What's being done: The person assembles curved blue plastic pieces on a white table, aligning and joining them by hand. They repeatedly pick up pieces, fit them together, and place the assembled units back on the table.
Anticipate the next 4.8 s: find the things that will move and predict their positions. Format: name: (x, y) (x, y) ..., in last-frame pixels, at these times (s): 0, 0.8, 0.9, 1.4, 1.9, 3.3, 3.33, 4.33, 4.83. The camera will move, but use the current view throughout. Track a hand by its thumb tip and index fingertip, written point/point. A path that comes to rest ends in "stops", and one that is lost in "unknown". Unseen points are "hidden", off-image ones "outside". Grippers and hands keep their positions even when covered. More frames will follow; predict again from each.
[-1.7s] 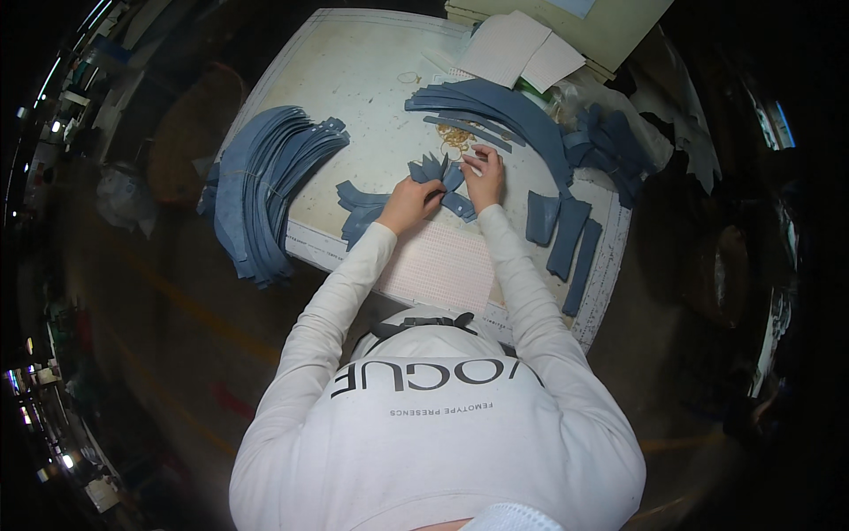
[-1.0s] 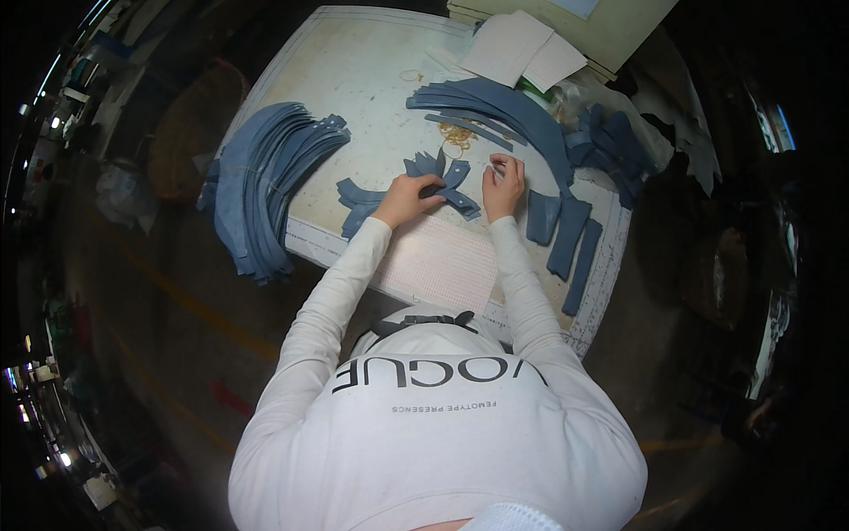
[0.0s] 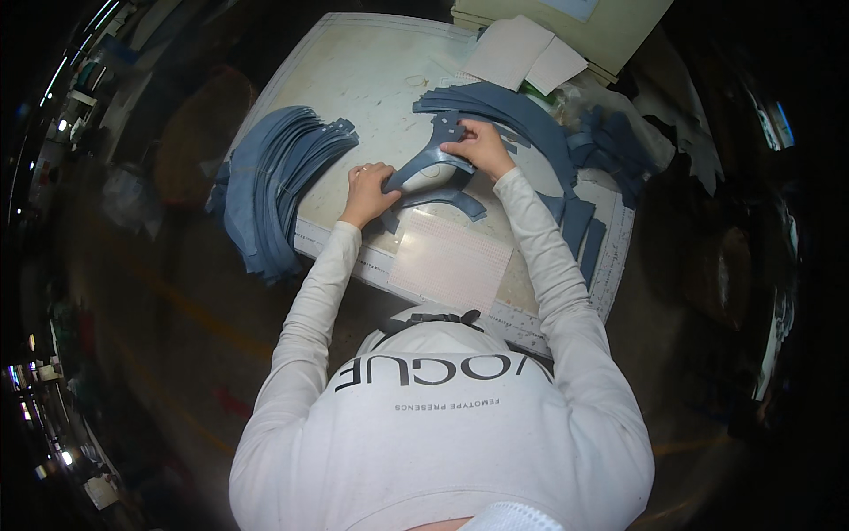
stack of forked blue pieces: (427, 157) (412, 153) stops
pink-white sticker sheet: (450, 263) (450, 263) (450, 263) (438, 231) (430, 217) (434, 222) (434, 222) (441, 224) (450, 227)
left hand: (396, 191)/(394, 171) (385, 240)/(379, 235) (390, 249)/(385, 242) (410, 259)/(410, 257) (407, 247)/(412, 244) (406, 249)/(409, 248) (406, 249)/(410, 248) (404, 243)/(409, 240) (406, 246)/(415, 249)
right hand: (440, 150)/(445, 135) (468, 160)/(470, 149) (461, 205)/(466, 196) (461, 202)/(459, 191) (421, 248)/(421, 240) (420, 251)/(420, 242) (420, 250)/(419, 239) (416, 248)/(411, 221) (417, 250)/(402, 222)

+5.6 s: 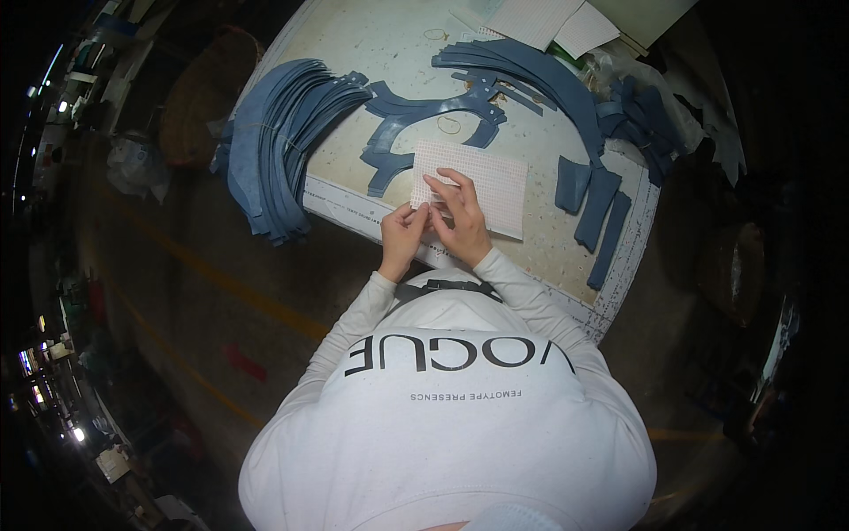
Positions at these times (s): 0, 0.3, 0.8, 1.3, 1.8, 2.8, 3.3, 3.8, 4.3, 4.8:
stack of curved blue pieces: (393, 161) (393, 161) (393, 161) (483, 152) (488, 152) (479, 139) (486, 138) (482, 143) stops
pink-white sticker sheet: (468, 187) (465, 201) (456, 229) stops
left hand: (424, 205)/(432, 205) (421, 230)/(427, 233) (394, 182)/(395, 177) (464, 166)/(465, 160) (475, 166)/(482, 153) (476, 156)/(470, 142) (471, 150)/(477, 142) (474, 163)/(475, 142) (472, 168)/(475, 146) (471, 154)/(472, 141)
right hand: (436, 210)/(427, 179) (456, 197)/(461, 167) (497, 174)/(502, 171) (502, 210)/(508, 184) (495, 174)/(500, 176) (483, 132)/(487, 132) (486, 131)/(500, 121) (504, 138)/(510, 130) (499, 168)/(499, 156) (497, 166)/(508, 146)

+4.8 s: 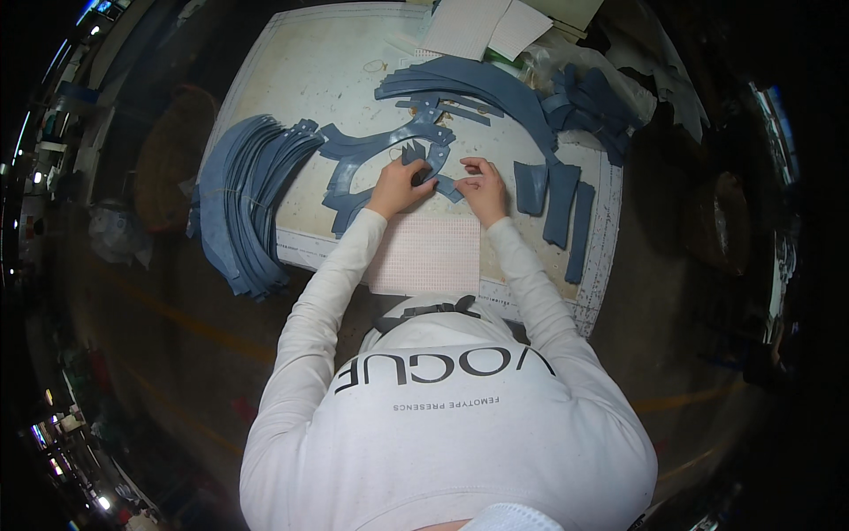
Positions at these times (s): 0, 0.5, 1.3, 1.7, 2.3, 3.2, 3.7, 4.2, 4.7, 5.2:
stack of curved blue pieces: (427, 177) (427, 176) (425, 179) (420, 175) (423, 181) (419, 172) (408, 180) (393, 191) (387, 136) (388, 136)
left hand: (428, 178)/(427, 165) (426, 178)/(427, 170) (430, 191)/(427, 171) (428, 180)/(425, 158) (421, 176)/(428, 167) (423, 177)/(428, 163) (398, 195)/(394, 174) (385, 207)/(380, 190) (372, 158)/(365, 137) (371, 149)/(366, 130)
right hand: (456, 184)/(463, 163) (456, 175)/(461, 161) (458, 162)/(463, 157) (439, 170)/(443, 163) (457, 195)/(453, 176) (439, 152)/(440, 142) (449, 170)/(449, 155) (415, 201)/(411, 184) (414, 139)/(407, 122) (410, 141)/(403, 125)

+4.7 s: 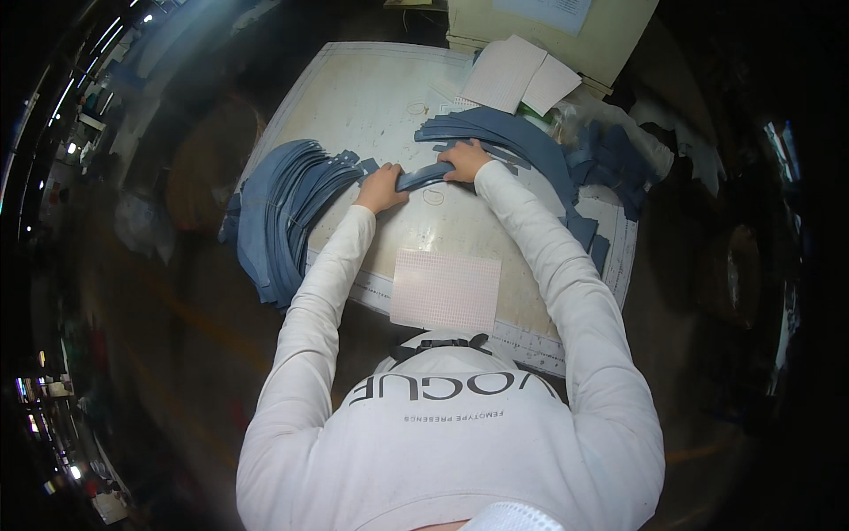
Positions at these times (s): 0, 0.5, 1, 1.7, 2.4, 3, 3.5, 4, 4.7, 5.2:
stack of curved blue pieces: (422, 177) (422, 177) (445, 169) (407, 127) (452, 159) (424, 212) (409, 217) (402, 211) (409, 214) (406, 199)
stack of forked blue pieces: hidden hidden hidden (429, 117) (556, 151) (501, 155) (424, 186) hidden hidden hidden
left hand: (406, 196)/(401, 175) (406, 187)/(402, 168) (456, 184)/(444, 168) (390, 112)/(387, 107) (416, 145)/(409, 143) (392, 180)/(405, 198) (424, 186)/(416, 198) (380, 218)/(368, 207) (385, 225)/(387, 209) (386, 218)/(383, 203)
right hand: (447, 183)/(441, 166) (443, 184)/(437, 168) (464, 189)/(480, 183) (430, 114)/(438, 109) (568, 135)/(579, 137) (500, 149)/(517, 140) (416, 200)/(414, 149) (435, 219)/(433, 201) (433, 226)/(434, 206) (432, 192)/(427, 181)

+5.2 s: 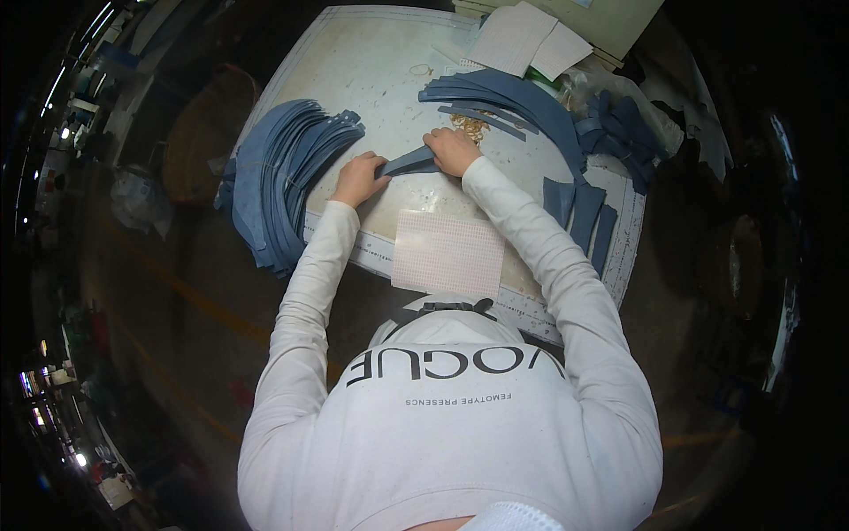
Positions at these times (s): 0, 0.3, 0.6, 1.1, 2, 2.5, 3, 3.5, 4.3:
stack of curved blue pieces: (409, 161) (410, 160) (419, 167) (420, 162) (442, 172) (392, 127) (415, 110) (387, 134) (389, 153)
yellow rubber band: hidden hidden hidden hidden (467, 147) (460, 131) (442, 142) (405, 167) (400, 147)
left hand: (388, 179)/(385, 164) (388, 180)/(386, 166) (388, 179)/(387, 167) (404, 178)/(403, 156) (435, 179)/(432, 166) (400, 126)/(404, 136) (421, 116)/(427, 116) (395, 128)/(379, 132) (399, 163)/(399, 156)
right hand: (436, 154)/(431, 143) (439, 167)/(438, 149) (454, 185)/(464, 173) (444, 174)/(435, 146) (470, 151)/(476, 147) (462, 128)/(466, 124) (502, 98)/(452, 78) (394, 195)/(382, 158) (408, 158)/(404, 140)

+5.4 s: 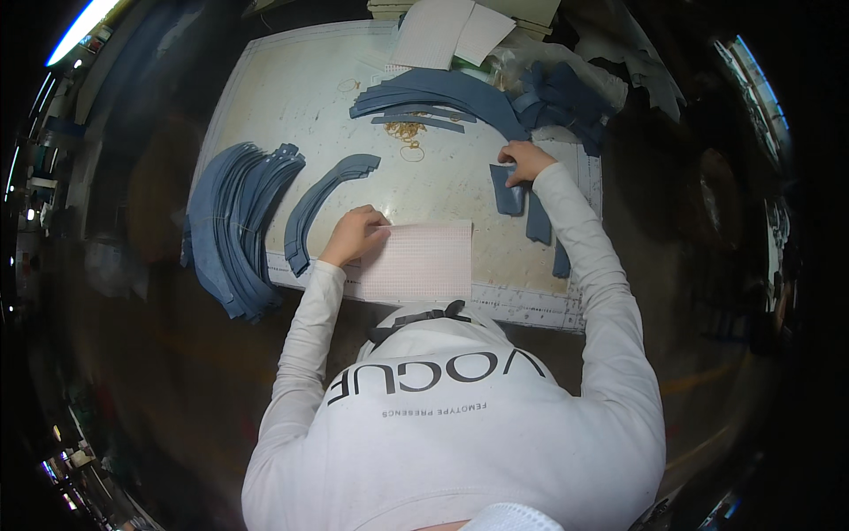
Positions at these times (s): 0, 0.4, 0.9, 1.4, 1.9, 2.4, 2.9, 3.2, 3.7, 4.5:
pink-white sticker sheet: (415, 263) (340, 141) (331, 153) stops
stack of short blue pieces: (507, 189) (505, 194) (417, 189) (414, 180) (405, 184) hidden hidden hidden hidden hidden
pink-white sticker sheet: (431, 32) (431, 32) (431, 32) (431, 32) (439, 15) (408, 156) (380, 197) stops
left hand: (384, 228)/(382, 216) (292, 150)/(288, 147) (420, 203)/(410, 179) (407, 187)/(400, 176) (362, 184)/(362, 177) (376, 229)/(399, 210) (371, 228)/(380, 228) (365, 231)/(372, 228) (381, 231)/(384, 229) (381, 231)/(385, 230)
right hand: (508, 184)/(501, 158) (506, 193)/(503, 170) (428, 198)/(428, 172) (423, 140)/(425, 120) (440, 48)/(441, 40) (434, 108)/(417, 101) (414, 194)/(406, 182) (393, 234)/(388, 222) (394, 234)/(392, 223) (394, 231)/(396, 224)

